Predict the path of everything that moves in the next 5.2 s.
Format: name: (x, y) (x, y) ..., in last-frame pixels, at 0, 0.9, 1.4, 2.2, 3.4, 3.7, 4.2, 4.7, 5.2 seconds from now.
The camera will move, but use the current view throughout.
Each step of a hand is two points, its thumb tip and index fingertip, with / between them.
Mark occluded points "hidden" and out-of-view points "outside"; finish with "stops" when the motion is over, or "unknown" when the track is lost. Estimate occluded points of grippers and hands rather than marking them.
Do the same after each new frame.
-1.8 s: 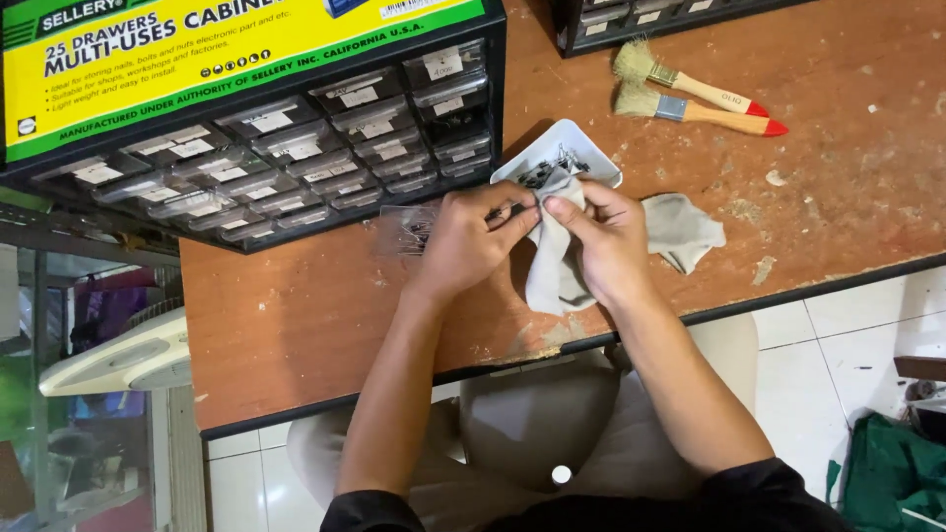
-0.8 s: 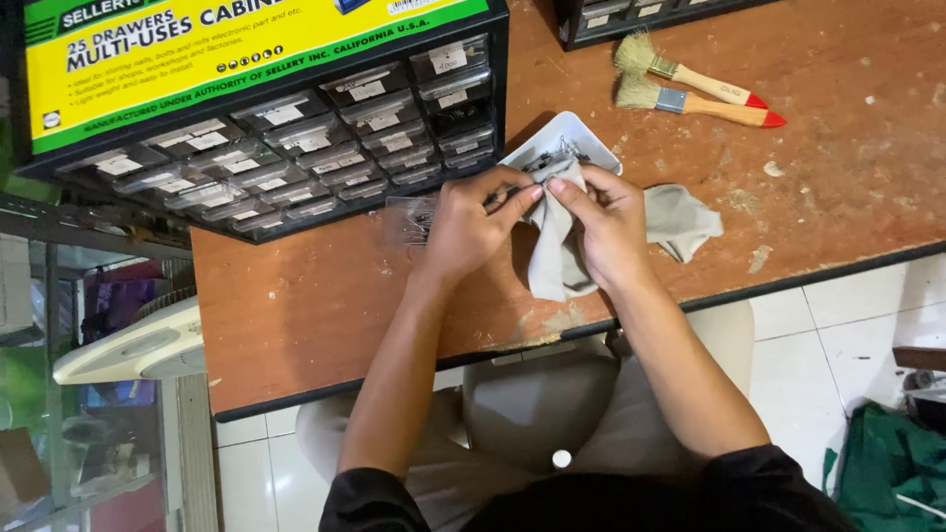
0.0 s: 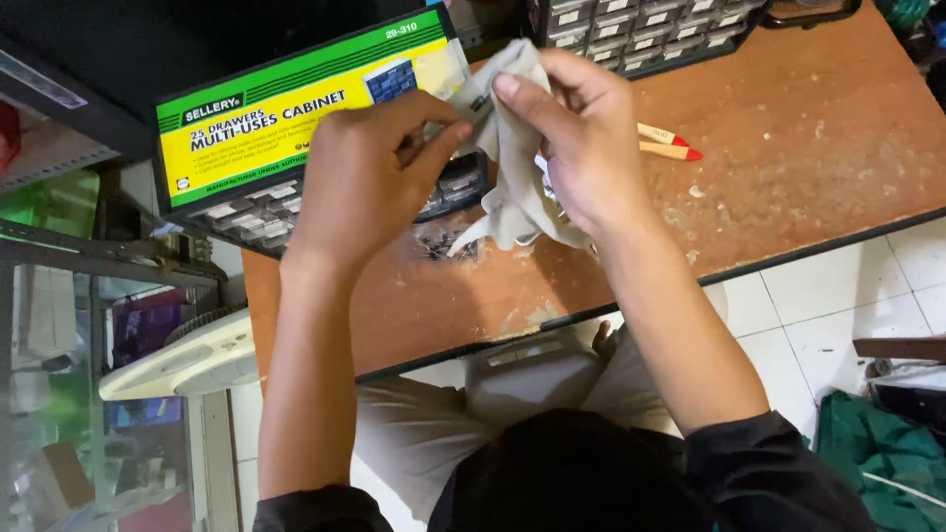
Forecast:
light grey cloth: (516, 155) (531, 148) (525, 143) (519, 158) (539, 155) (524, 198) (523, 200) (511, 225) (546, 232)
small black diode with wire leads: (477, 103) (488, 90) (483, 74) (484, 93) hidden hidden hidden hidden hidden
left hand: (464, 133)/(459, 132) (470, 114)/(461, 117) (463, 98)/(450, 104) (451, 103)/(445, 105) (487, 116)/(501, 115) (511, 155)/(514, 160) (518, 165)/(511, 154) (483, 189)/(476, 179) (449, 221)/(443, 211)
right hand: (499, 85)/(499, 82) (542, 60)/(537, 53) (549, 32)/(545, 26) (515, 94)/(514, 94) (551, 105)/(550, 96) (514, 145)/(522, 146) (509, 151)/(516, 150) (484, 181)/(496, 182) (553, 162)/(558, 155)

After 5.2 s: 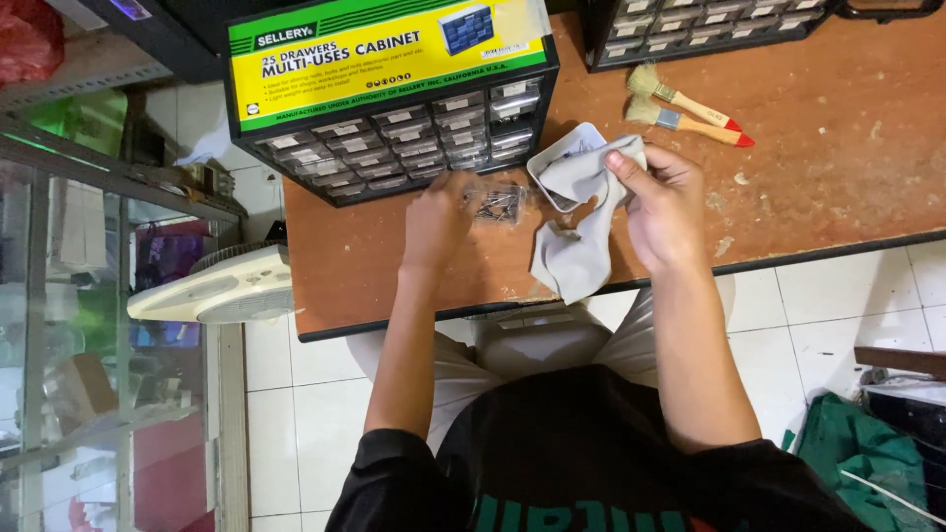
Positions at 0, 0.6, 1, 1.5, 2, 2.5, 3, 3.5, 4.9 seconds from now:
light grey cloth: (588, 225) (562, 229) (566, 221) (563, 222) (587, 218) (562, 246) (558, 230) (561, 229) (573, 238)
left hand: (482, 203)/(477, 192) (540, 183)/(545, 142) (555, 180)/(558, 182) (550, 188)/(550, 184) (540, 201)/(527, 196) (549, 194)/(547, 187) (538, 182)/(531, 169) (556, 204)/(549, 193) (494, 204)/(511, 185)
right hand: (605, 153)/(611, 147) (543, 195)/(547, 182) (568, 168)/(572, 169) (558, 175)/(562, 160) (596, 180)/(593, 174) (546, 195)/(556, 217) (543, 186)/(539, 182) (557, 178)/(557, 174) (579, 178)/(581, 172)

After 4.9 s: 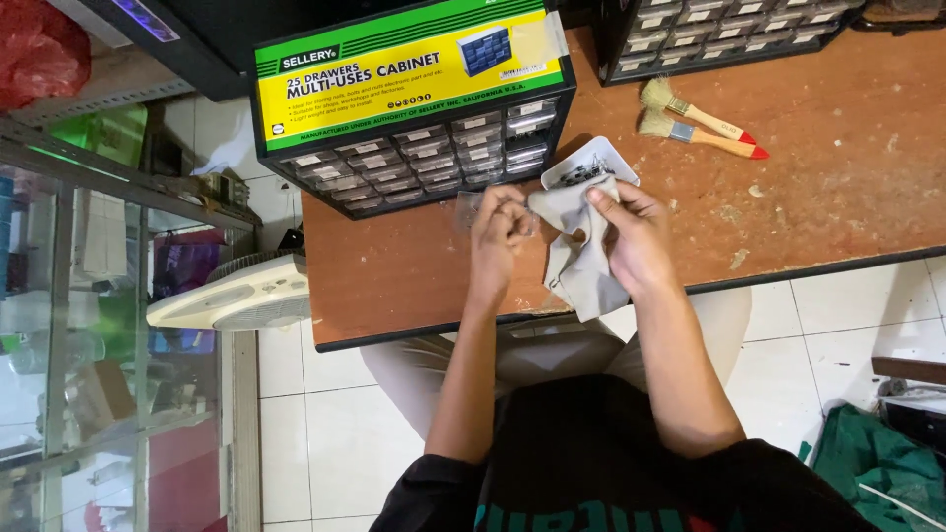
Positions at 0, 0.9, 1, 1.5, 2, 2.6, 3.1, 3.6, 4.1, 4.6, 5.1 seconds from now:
light grey cloth: (585, 248) (581, 271) (580, 271) (586, 257) (576, 253) (578, 269) (575, 253) (569, 253) (583, 246) (557, 256) (563, 263)
left hand: (507, 215)/(523, 197) (535, 206)/(544, 202) (558, 221)/(559, 214) (496, 200)/(497, 199) (569, 213)/(563, 213) (544, 229)/(538, 224) (517, 200)/(525, 197) (560, 226)/(558, 225) (487, 204)/(472, 190) (522, 193)/(543, 165) (539, 202)/(559, 197)
right hand: (591, 189)/(593, 183) (561, 235)/(584, 248) (559, 234)/(586, 248) (582, 210)/(588, 220) (573, 200)/(573, 192) (560, 227)/(560, 233) (558, 209)/(558, 220) (559, 208)/(563, 203) (594, 177)/(595, 175) (529, 225)/(534, 215) (547, 217)/(555, 232)

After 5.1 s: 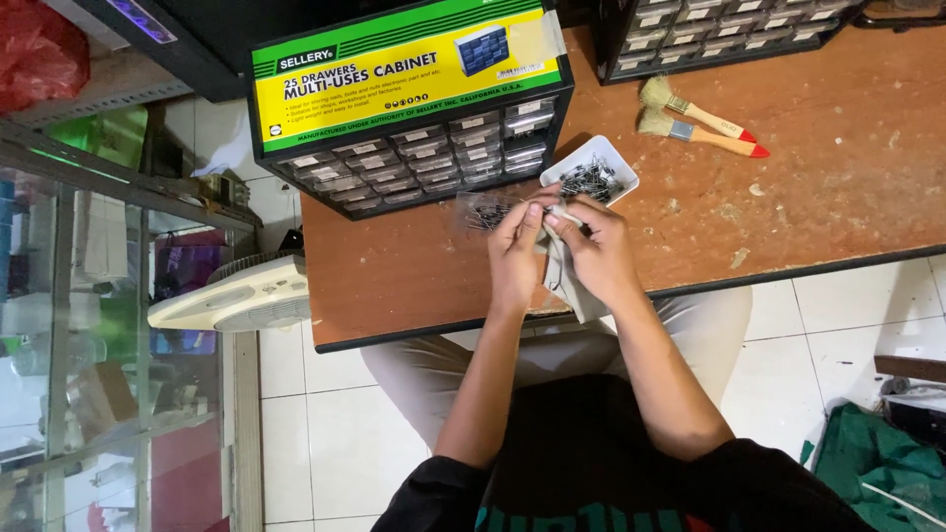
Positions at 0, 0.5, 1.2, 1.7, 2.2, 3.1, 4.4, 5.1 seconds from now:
light grey cloth: (563, 263) (573, 247) (577, 246) (563, 263) (567, 254) (617, 243) (574, 244) (569, 247)
left hand: (539, 202)/(559, 197) (534, 205)/(541, 181) (520, 219)/(510, 196) (534, 212)/(539, 207) (544, 217)/(535, 194) (595, 205)/(597, 187) (520, 210)/(530, 204) (506, 189)/(513, 205)
right hand: (547, 217)/(555, 232) (557, 201)/(557, 199) (568, 189)/(570, 194) (539, 217)/(552, 235) (543, 212)/(542, 226) (671, 164)/(668, 166) (583, 194)/(586, 186) (561, 187)/(563, 186)

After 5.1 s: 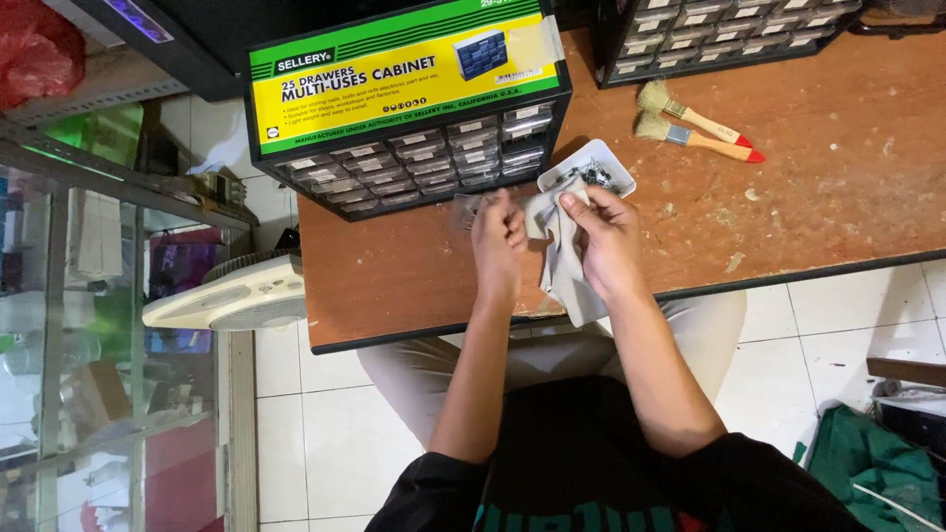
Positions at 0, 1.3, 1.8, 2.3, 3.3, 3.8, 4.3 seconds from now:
light grey cloth: (566, 251) (571, 258) (572, 257) (567, 263) (566, 270) (579, 260) (587, 257)
left hand: (504, 192)/(510, 208) (555, 227)/(553, 221) (549, 232)/(546, 224) (539, 223)/(532, 215) (556, 231)/(539, 220) (538, 239)/(525, 227) (471, 209)/(473, 193)
right hand: (558, 191)/(561, 190) (563, 209)/(567, 212) (560, 207)/(565, 205) (548, 215)/(555, 217) (548, 235)/(549, 229) (579, 209)/(580, 206) (601, 198)/(602, 197)

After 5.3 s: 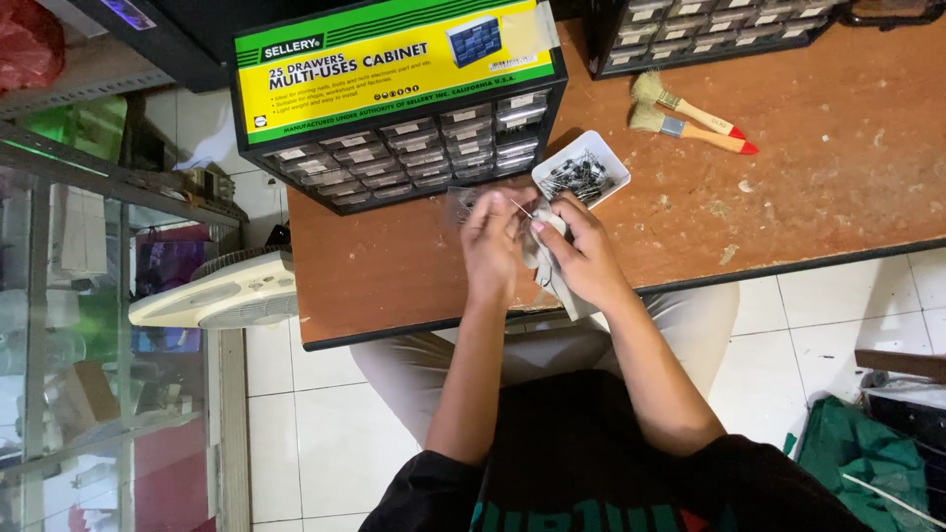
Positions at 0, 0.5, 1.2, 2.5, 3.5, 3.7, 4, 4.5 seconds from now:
light grey cloth: (551, 263) (555, 262) (562, 255) (562, 241) (559, 256) (564, 248) (555, 253) (595, 236)
left hand: (499, 198)/(519, 190) (494, 185)/(507, 177) (549, 218)/(532, 186) (528, 208)/(504, 207) (525, 191)/(527, 181) (508, 185)/(510, 173) (537, 211)/(534, 176) (486, 214)/(488, 207)
right hand: (535, 222)/(546, 230) (544, 215)/(553, 224) (546, 209)/(549, 211) (561, 183)/(558, 184) (534, 207)/(541, 215) (548, 195)/(549, 199) (531, 205)/(531, 203) (633, 155)/(630, 161)

